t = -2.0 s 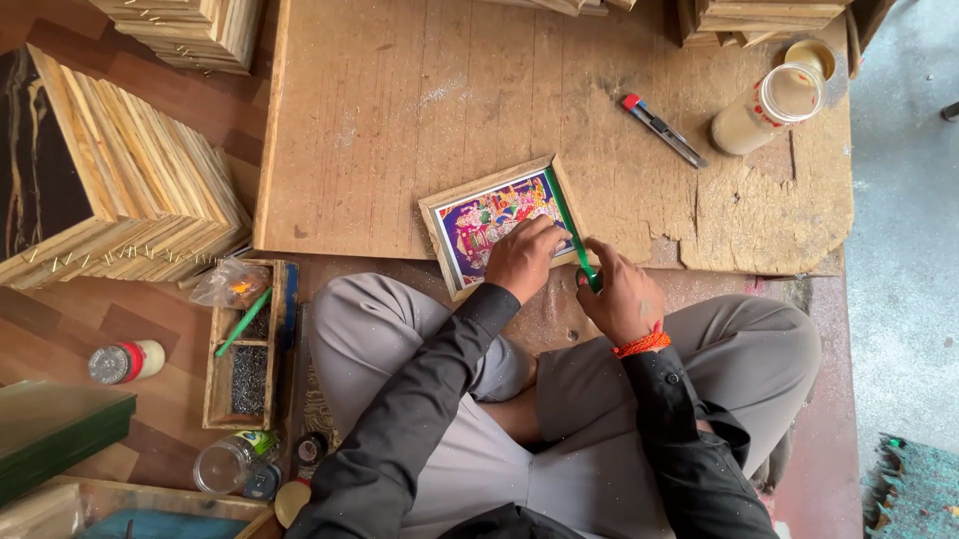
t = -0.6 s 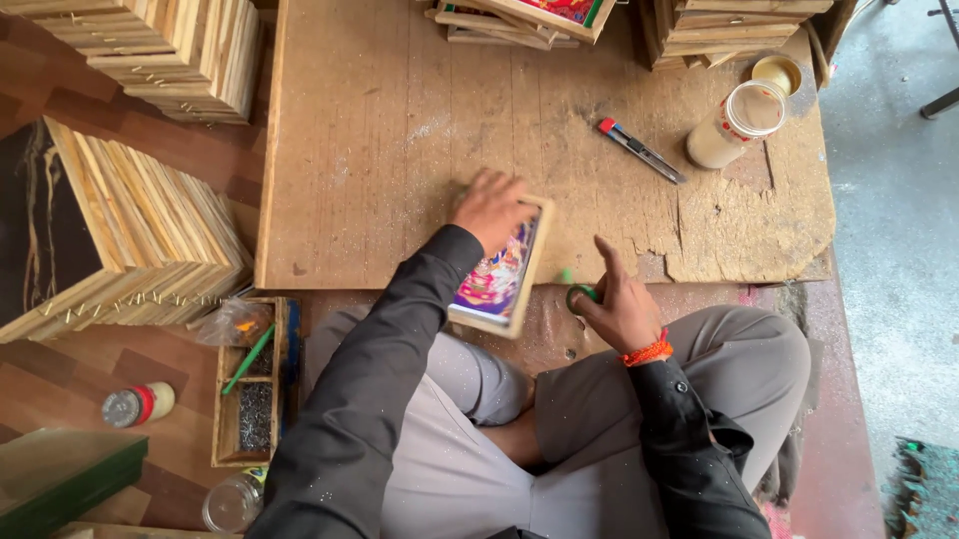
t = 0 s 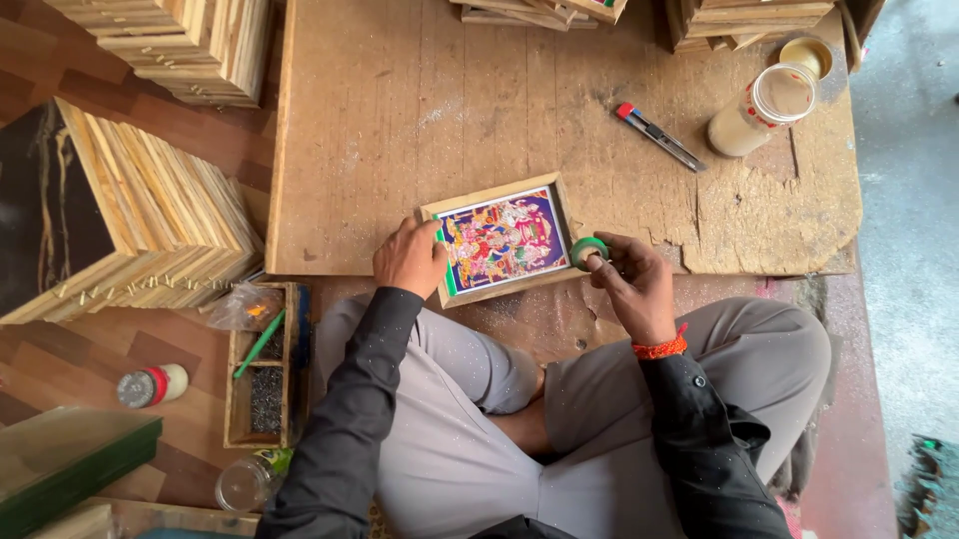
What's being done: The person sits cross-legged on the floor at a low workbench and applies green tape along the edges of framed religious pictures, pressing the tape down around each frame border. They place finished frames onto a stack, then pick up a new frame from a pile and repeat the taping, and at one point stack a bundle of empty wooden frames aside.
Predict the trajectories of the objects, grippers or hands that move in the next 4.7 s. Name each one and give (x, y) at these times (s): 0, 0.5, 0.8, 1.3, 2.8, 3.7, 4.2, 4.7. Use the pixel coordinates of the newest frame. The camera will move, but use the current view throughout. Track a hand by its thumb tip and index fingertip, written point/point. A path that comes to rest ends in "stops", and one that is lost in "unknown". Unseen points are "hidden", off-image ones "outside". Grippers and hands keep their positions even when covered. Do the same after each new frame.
green tape roll: (589, 253) (573, 262) (584, 263) (578, 302) (574, 287) stops
left hand: (439, 244)/(438, 220) (564, 275)/(561, 262) (555, 270)/(558, 265) (539, 192)/(531, 195) (521, 205)/(530, 194) (529, 253)/(557, 257) (505, 202)/(524, 179) (467, 260)/(455, 243)
right hand: (591, 257)/(596, 233) (580, 271)/(583, 245) (584, 268)/(590, 248) (570, 300)/(567, 278) (567, 291)/(567, 237) stops

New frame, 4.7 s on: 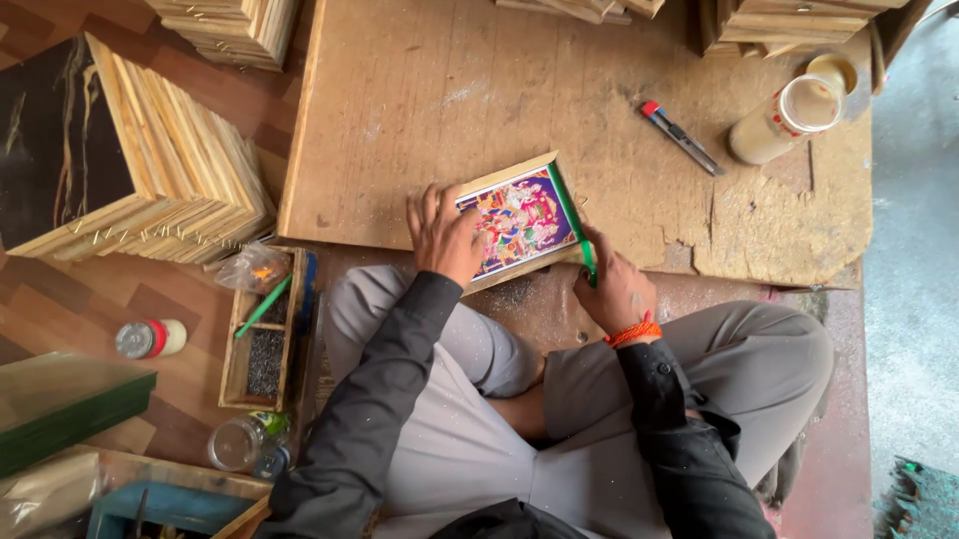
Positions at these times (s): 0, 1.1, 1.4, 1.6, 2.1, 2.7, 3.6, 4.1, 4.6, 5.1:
wooden frame with purple deity picture: (509, 223) (509, 223) (509, 223) (509, 223) (509, 223) (509, 223) (515, 200) outside stops
green tape roll: (590, 273) (594, 269) (590, 270) (591, 275) (589, 309) (595, 303) (616, 273) (617, 272) (593, 262) (598, 267)
black-backed wooden frame with red deity picture: (60, 147) (60, 147) (60, 147) (60, 147) (60, 147) (60, 147) (60, 147) (60, 147) (60, 147) (30, 129)
small thin cutter blade: hidden (567, 243) (568, 244) (568, 247) (564, 246) (410, 158) stops
left hand: (485, 238)/(475, 220) (554, 242)/(564, 238) (558, 244)/(562, 241) (553, 244)/(562, 238) (553, 242)/(558, 239) (532, 233)/(555, 228) (528, 250)/(533, 241) (612, 46)/(621, 3) (165, 162)/(107, 108) (129, 184)/(130, 158)
right hand: (585, 278)/(588, 228) (586, 274)/(586, 221) (583, 279)/(584, 225) (584, 286)/(583, 227) (588, 303)/(587, 225) (592, 301)/(586, 226) (612, 267)/(636, 214) (611, 266)/(631, 213) (584, 260)/(601, 207) (590, 269)/(604, 213)

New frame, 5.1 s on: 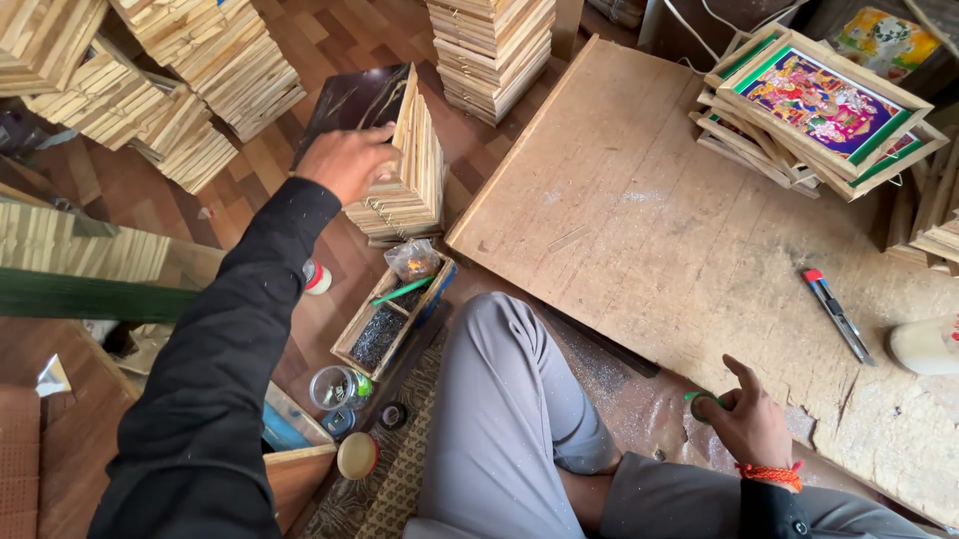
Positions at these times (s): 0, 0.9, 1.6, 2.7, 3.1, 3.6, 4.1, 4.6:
green tape roll: (706, 406) (710, 408) (785, 396) (718, 392) (714, 396) (700, 400) (696, 392) (699, 392)
black-backed wooden frame with red deity picture: (357, 120) (355, 106) (676, 258) (647, 314) stops
left hand: (385, 175)/(395, 160) (324, 121)/(306, 118) (620, 238)/(630, 230) (695, 341)/(691, 345) (706, 339)/(699, 323) (705, 294)/(699, 291) (698, 296)/(701, 298) (678, 297)/(699, 300)
right hand: (698, 403)/(729, 359) (701, 405)/(736, 360) (790, 388)/(843, 373) (704, 384)/(755, 349) (702, 385)/(722, 374) (696, 395)/(700, 371) (693, 395)/(698, 365) (688, 391)/(720, 356)

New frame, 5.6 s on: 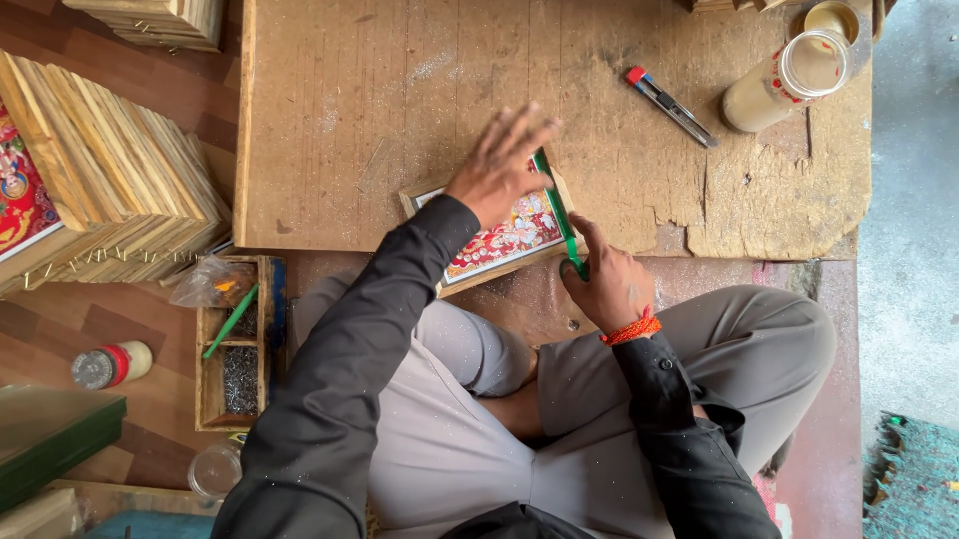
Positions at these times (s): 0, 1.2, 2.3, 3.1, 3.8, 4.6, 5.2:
green tape roll: (577, 268) (578, 266) (578, 266) (577, 275) (578, 279) (583, 235) (581, 255)
black-backed wooden frame with red deity picture: (487, 222) (487, 222) (487, 222) (487, 222) (486, 216) (512, 224) (509, 223)
small thin cutter blade: (376, 162) (550, 241) (551, 243) hidden hidden (368, 175) (368, 175)
left hand: (516, 177)/(535, 187) (546, 230)/(550, 225) (546, 232)/(550, 228) (424, 153)/(432, 136) (537, 227)/(554, 235) (460, 235)/(447, 209) (561, 262)/(559, 255)
right hand: (567, 268)/(575, 215) (570, 270)/(573, 214) (573, 277)/(575, 214) (573, 284)/(575, 213) (576, 279)/(587, 211) (584, 238)/(602, 200) (579, 263)/(582, 240)

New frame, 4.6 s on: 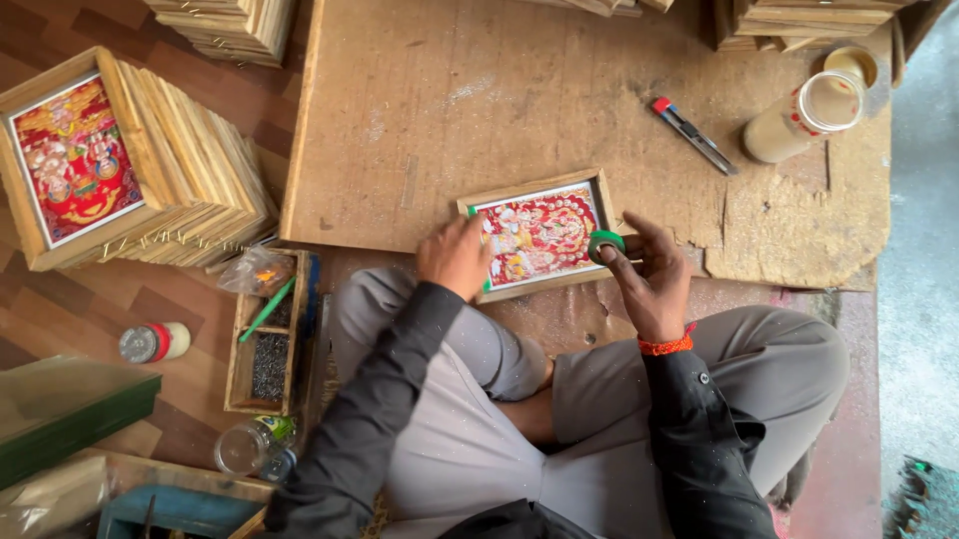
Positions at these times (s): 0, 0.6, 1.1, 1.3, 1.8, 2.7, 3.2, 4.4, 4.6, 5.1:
green tape roll: (605, 247) (603, 266) (634, 268) (624, 272) (623, 301) (614, 286) (620, 276) (620, 280) stops
small thin cutter blade: (409, 183) (409, 183) (409, 183) (409, 183) (409, 183) (409, 183) (409, 183) hidden hidden (599, 260)
left hand: (488, 243)/(477, 218) (583, 272)/(581, 266) (609, 247)/(622, 266) (615, 276)/(614, 263) (593, 194)/(587, 189) (588, 187)/(586, 184) (584, 242)/(598, 245) (420, 183)/(406, 166) (437, 180)/(436, 173) (584, 252)/(598, 249)
right hand: (606, 250)/(625, 216) (601, 271)/(605, 250) (632, 271)/(643, 257) (626, 274)/(632, 264) (614, 295)/(621, 289) (617, 286)/(608, 255) (613, 282)/(622, 237) (614, 277)/(617, 237) (613, 279)/(618, 236) (616, 284)/(622, 238)

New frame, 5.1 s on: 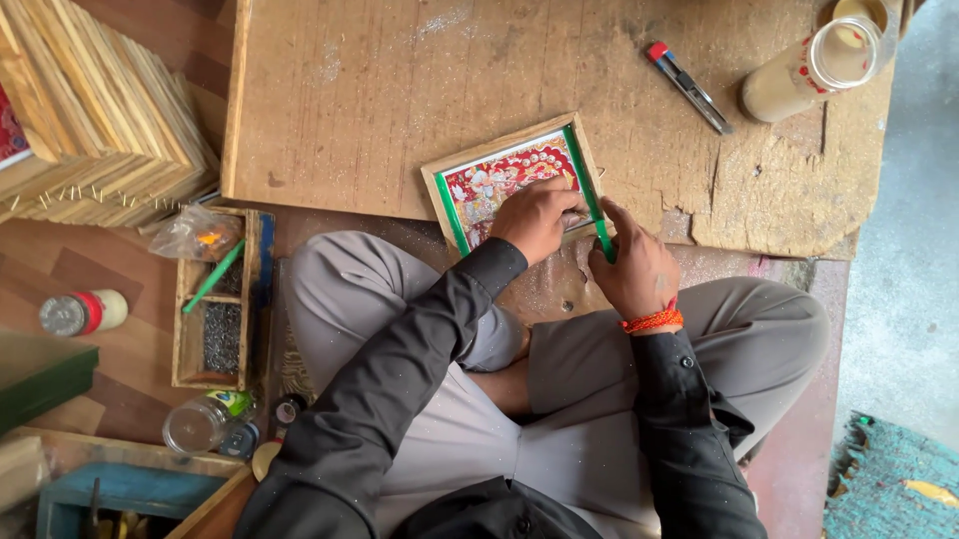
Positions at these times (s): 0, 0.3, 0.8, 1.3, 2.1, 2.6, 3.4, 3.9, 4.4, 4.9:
green tape roll: (607, 249) (608, 245) (599, 271) (608, 253) (630, 228) (611, 227) (664, 215) (662, 209) (617, 222) (605, 245)
white-backed wooden frame with red deity picture: (10, 132) (10, 132) (10, 132) (10, 132) (10, 132) outside (522, 145) (515, 182) stops
small thin cutter blade: (581, 223) (584, 226) (494, 163) (401, 98) stops
left hand: (565, 214)/(581, 212) (567, 218)/(577, 215) (553, 203)/(557, 200) (526, 268)/(519, 237) (457, 18)/outside (18, 84)/outside (473, 83)/(491, 50) (526, 239)/(548, 220) (594, 220)/(592, 212) (565, 121)/(559, 120)
right hand: (599, 250)/(607, 200) (602, 246)/(605, 196) (598, 269)/(606, 199) (606, 249)/(620, 197) (629, 225)/(670, 172) (607, 225)/(644, 170) (667, 207)/(729, 164) (671, 209)/(722, 171) (614, 223)/(656, 174) (600, 239)/(599, 222)

